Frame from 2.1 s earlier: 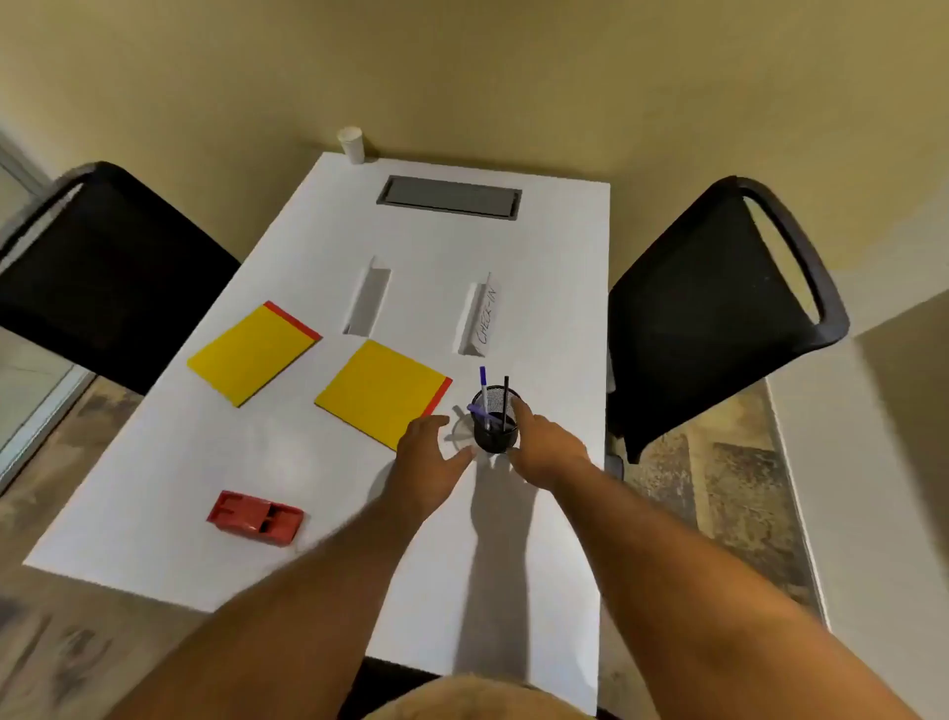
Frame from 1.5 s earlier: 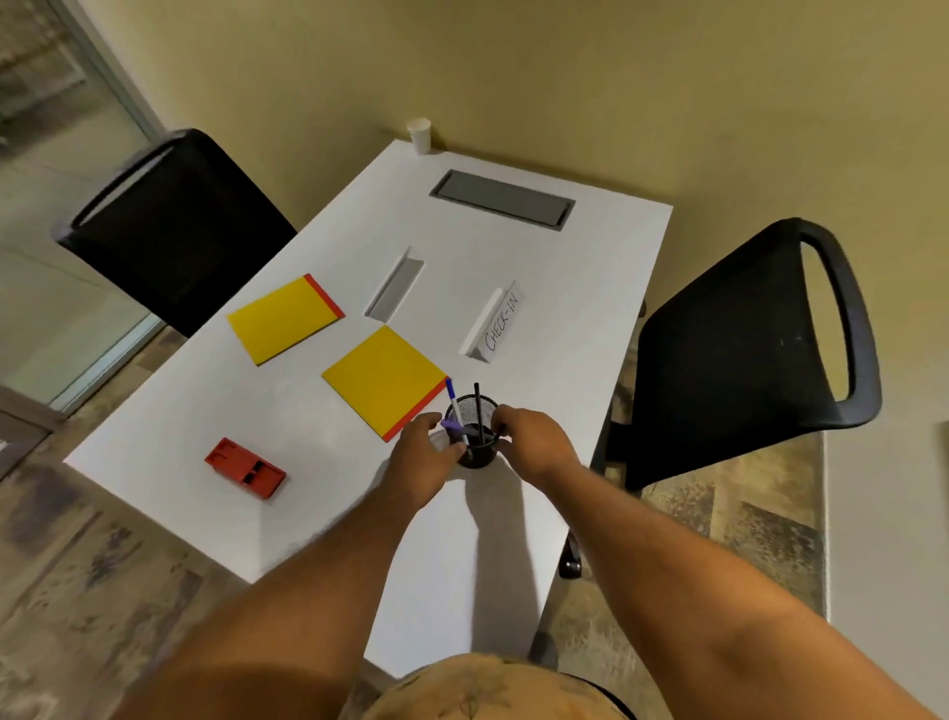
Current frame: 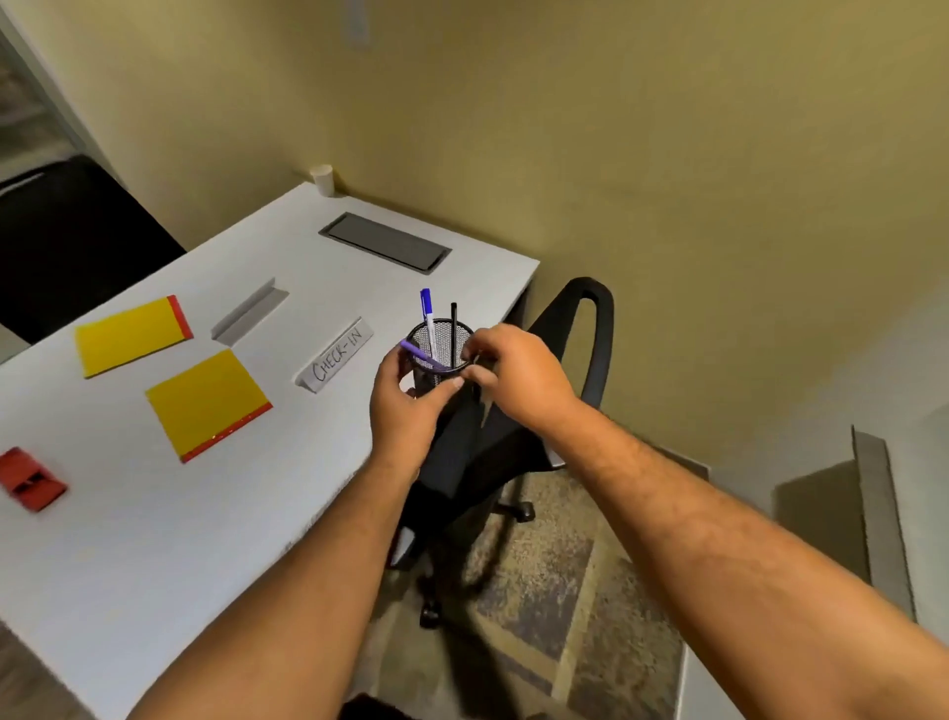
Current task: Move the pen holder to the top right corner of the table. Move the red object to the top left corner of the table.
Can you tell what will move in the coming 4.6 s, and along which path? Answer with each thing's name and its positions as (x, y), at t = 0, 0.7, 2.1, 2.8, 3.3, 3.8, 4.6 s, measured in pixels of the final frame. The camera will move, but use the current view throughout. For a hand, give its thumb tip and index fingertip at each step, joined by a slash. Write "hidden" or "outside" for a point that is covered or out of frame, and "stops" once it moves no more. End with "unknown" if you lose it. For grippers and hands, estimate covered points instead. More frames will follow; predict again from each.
black mesh pen holder with pens: (440, 356) (533, 274) (473, 241) stops
left hand: (467, 381)/(426, 344) (551, 290)/(525, 249) (489, 254)/(472, 254) (493, 275)/(469, 280) (435, 396)/(399, 393) (322, 578)/(296, 579) outside
right hand: (469, 370)/(469, 356) (569, 281)/(564, 275) (500, 238)/(489, 238) (483, 258)/(472, 252) (436, 355)/(428, 353) (336, 509)/(325, 498) (39, 601)/(52, 571)

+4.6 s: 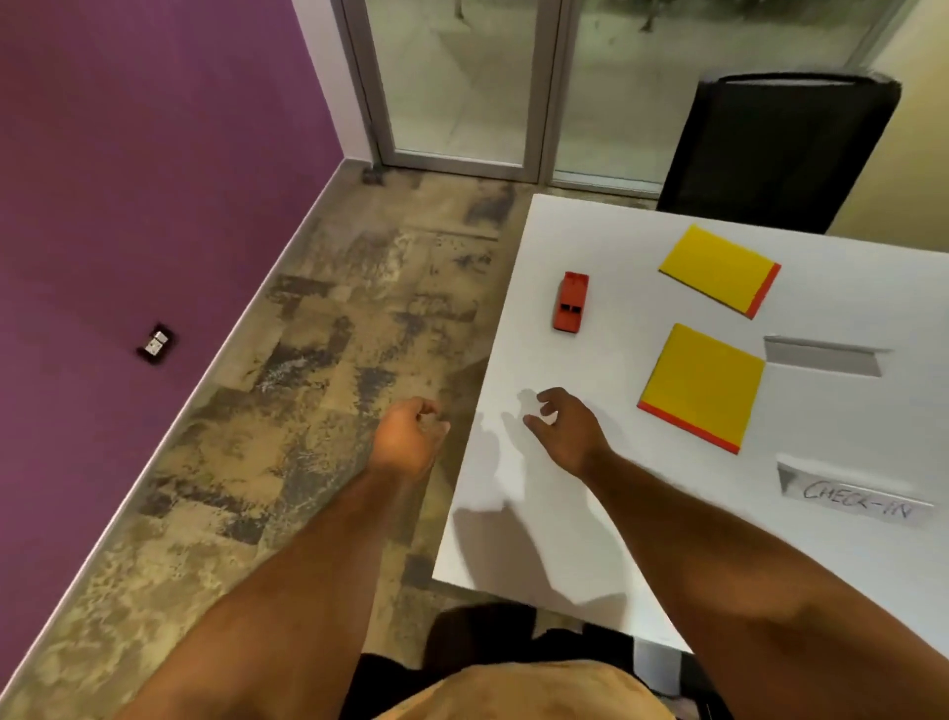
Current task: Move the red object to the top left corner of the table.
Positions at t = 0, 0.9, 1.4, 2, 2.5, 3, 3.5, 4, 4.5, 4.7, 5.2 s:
red plastic holder: (571, 301) (571, 301) (571, 301) (576, 284) (600, 190) (686, 107) (775, 101) (837, 74) (912, 88) outside outside
left hand: (444, 424)/(440, 412) (376, 261)/(379, 256) (454, 210)/(462, 206) (523, 169)/(530, 171) (581, 133)/(583, 142) (691, 71)/(695, 85) (787, 49)/(790, 68) (847, 34)/(857, 50) (915, 57)/(923, 75) outside outside
right hand: (522, 416)/(539, 400) (422, 274)/(456, 275) (491, 253)/(526, 253) (544, 271)/(553, 276) (574, 174)/(600, 167) (657, 84)/(707, 82) (744, 93)/(752, 102) (805, 57)/(812, 64) (886, 70)/(888, 82) (929, 79)/(931, 88) outside

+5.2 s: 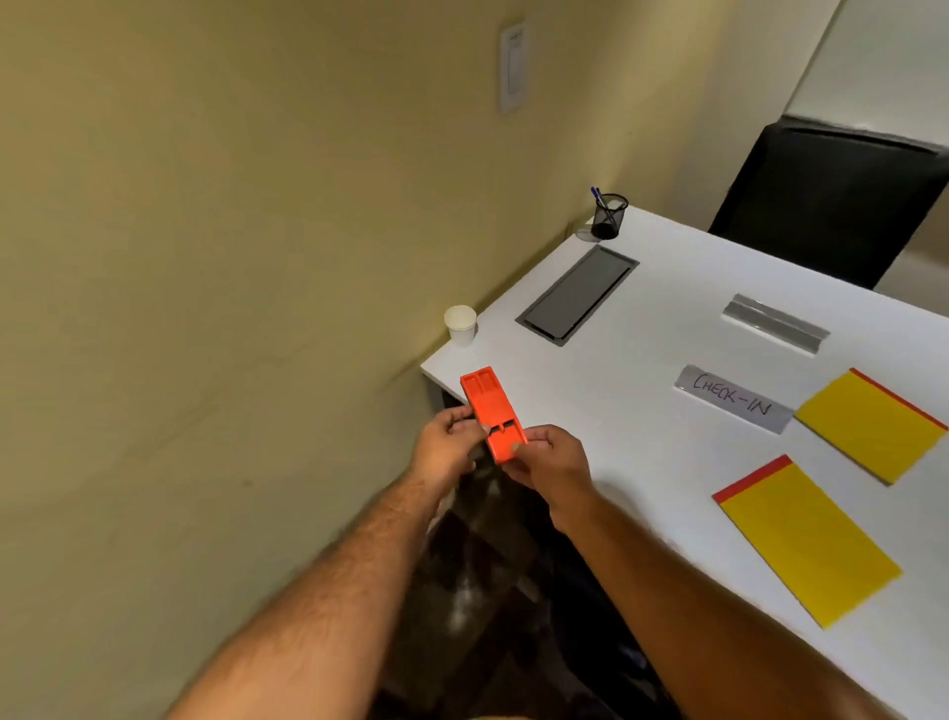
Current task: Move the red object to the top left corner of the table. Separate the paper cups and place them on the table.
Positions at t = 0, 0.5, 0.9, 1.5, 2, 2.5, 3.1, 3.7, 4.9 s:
red plastic holder: (494, 414) (500, 377) (516, 348) (509, 333) (499, 327) (501, 322) (486, 314) stops
white paper cup: (461, 322) (461, 322) (461, 322) (461, 318) (461, 326) (460, 333) (458, 336) (457, 335) (474, 344)
white paper cup: (461, 331) (461, 331) (461, 331) (460, 323) (461, 332) (460, 339) (458, 342) (457, 340) (471, 353)
left hand: (486, 425)/(479, 414) (435, 374)/(434, 368) (453, 326)/(452, 323) (473, 311)/(473, 308) (463, 312)/(464, 310) (462, 311)/(464, 309) (458, 323)/(458, 322) (450, 333)/(449, 330) (463, 342)/(451, 309)
right hand: (507, 440)/(514, 438) (512, 408)/(515, 400) (526, 373)/(530, 361) (532, 342)/(529, 337) (510, 331)/(523, 327) (520, 317)/(516, 299) (511, 309)/(502, 291) (490, 318)/(490, 315) (485, 329)/(488, 331)

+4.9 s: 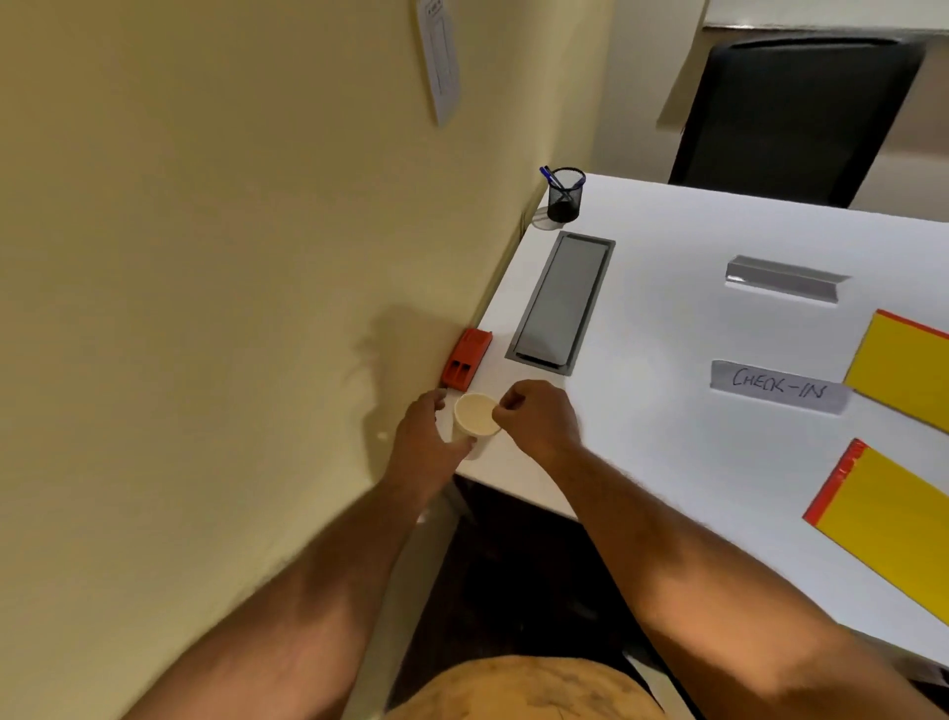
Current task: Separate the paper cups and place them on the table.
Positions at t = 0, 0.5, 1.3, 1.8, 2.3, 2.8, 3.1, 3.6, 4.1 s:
white paper cup: (476, 416) (511, 481) (660, 496) (673, 503) (606, 459) (528, 412) (514, 405) (573, 408) (646, 389)
white paper cup: (474, 425) (510, 493) (672, 523) (693, 534) (611, 472) (525, 416) (509, 408) (567, 411) (582, 415)
left hand: (477, 443)/(445, 397) (539, 522)/(505, 461) (712, 526)/(651, 472) (725, 521)/(662, 475) (633, 487)/(592, 436) (543, 438)/(519, 390) (532, 428)/(507, 383) (584, 438)/(566, 387) (594, 439)/(576, 390)
right hand: (496, 411)/(501, 412) (545, 490)/(540, 480) (706, 510)/(691, 500) (724, 506)/(712, 498) (633, 487)/(633, 473) (553, 434)/(549, 420) (536, 428)/(528, 413) (594, 420)/(587, 419) (687, 393)/(675, 391)

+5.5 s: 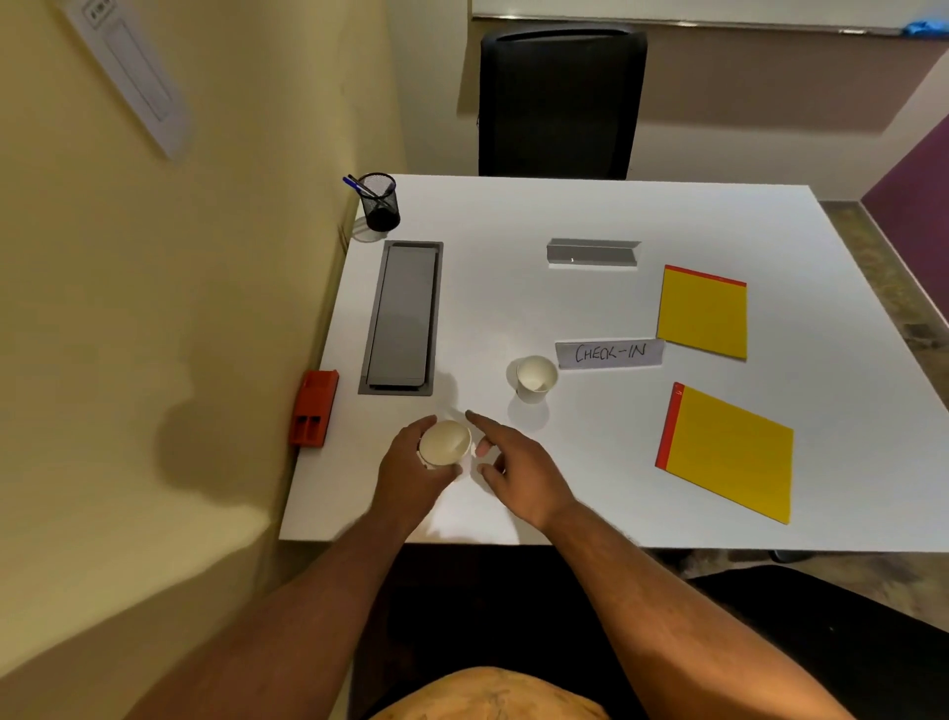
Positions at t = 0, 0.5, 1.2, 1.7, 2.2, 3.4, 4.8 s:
white paper cup: (443, 445) (432, 469) (407, 464) (559, 460) (880, 524) outside (895, 254)
left hand: (463, 467)/(433, 422) (453, 498)/(424, 449) (405, 491)/(404, 485) (554, 493)/(558, 492) (896, 562)/(897, 521) outside (939, 280)/(925, 279)
right hand: (482, 466)/(469, 420) (457, 488)/(450, 475) (436, 480)/(427, 470) (595, 493)/(583, 474) (947, 574)/(942, 563) outside (947, 239)/(933, 238)

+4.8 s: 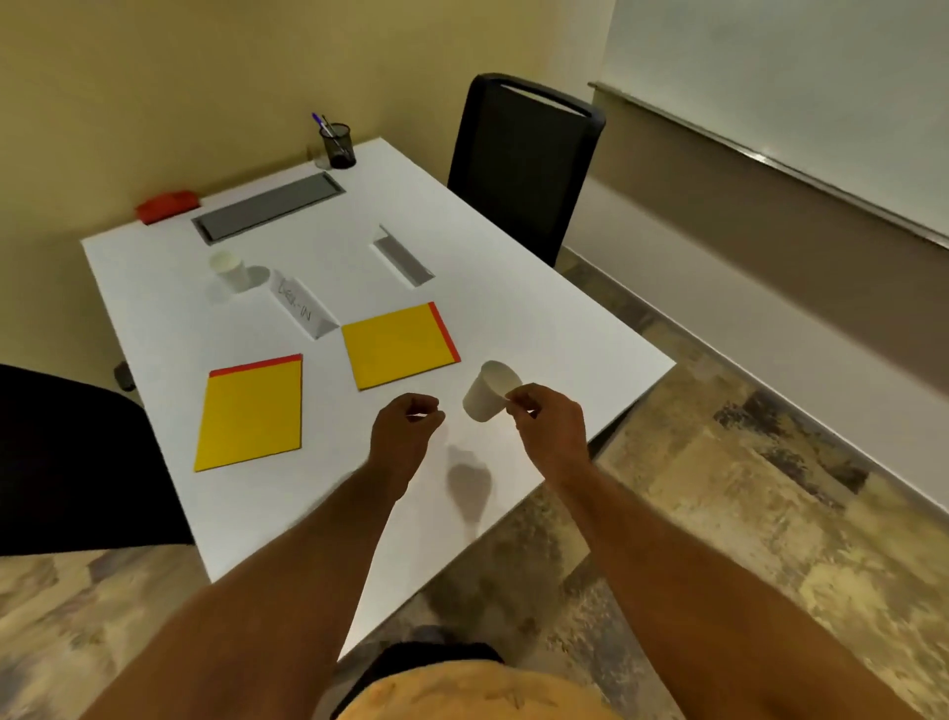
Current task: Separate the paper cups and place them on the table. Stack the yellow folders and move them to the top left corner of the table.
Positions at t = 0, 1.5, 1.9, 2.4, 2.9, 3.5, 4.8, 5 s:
white paper cup: (491, 390) (461, 282) stops
yellow folder with red spine: (400, 344) (400, 344) (400, 344) (397, 344) (403, 357) (356, 375) (130, 496) (118, 493)
left hand: (440, 410)/(434, 401) (426, 327)/(422, 319) (395, 340)/(393, 329) (389, 371)/(369, 369) (381, 385)/(377, 386) (377, 379)/(357, 389) (123, 519)/(120, 505) (108, 515)/(101, 502)
right hand: (513, 401)/(512, 394) (480, 286)/(473, 275) (454, 295)/(448, 295) (445, 349)/(449, 343) (444, 349)/(449, 343) (420, 357)/(413, 352) (274, 432)/(303, 414) (247, 424)/(300, 414)

